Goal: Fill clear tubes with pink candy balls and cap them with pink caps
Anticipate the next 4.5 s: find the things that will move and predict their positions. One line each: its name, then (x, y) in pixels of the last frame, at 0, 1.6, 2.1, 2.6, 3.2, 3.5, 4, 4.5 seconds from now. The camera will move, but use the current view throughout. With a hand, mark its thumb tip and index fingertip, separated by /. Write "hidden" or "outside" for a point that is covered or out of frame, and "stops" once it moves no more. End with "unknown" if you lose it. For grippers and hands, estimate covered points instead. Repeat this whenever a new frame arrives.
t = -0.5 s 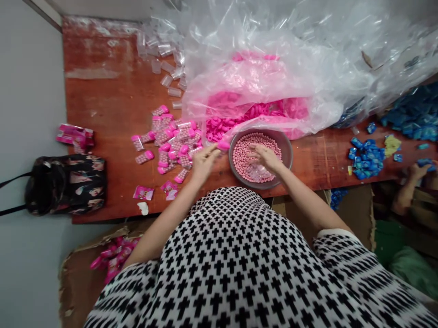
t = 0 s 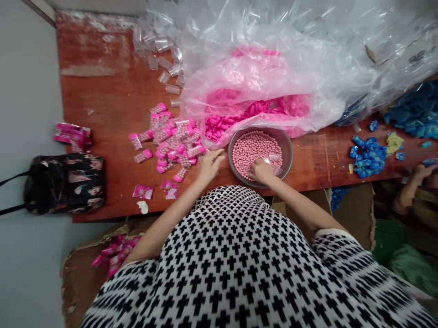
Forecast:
clear plastic tube: (255, 170) (263, 156) (262, 160) (267, 163) (252, 165) (234, 159) (247, 154) (242, 151)
right hand: (249, 173)/(253, 168) (259, 154)/(258, 163) (260, 158)/(260, 167) (265, 170)/(264, 180) (261, 144)/(258, 145) (243, 156)/(241, 156) (249, 156)/(250, 149) (250, 153)/(249, 151)

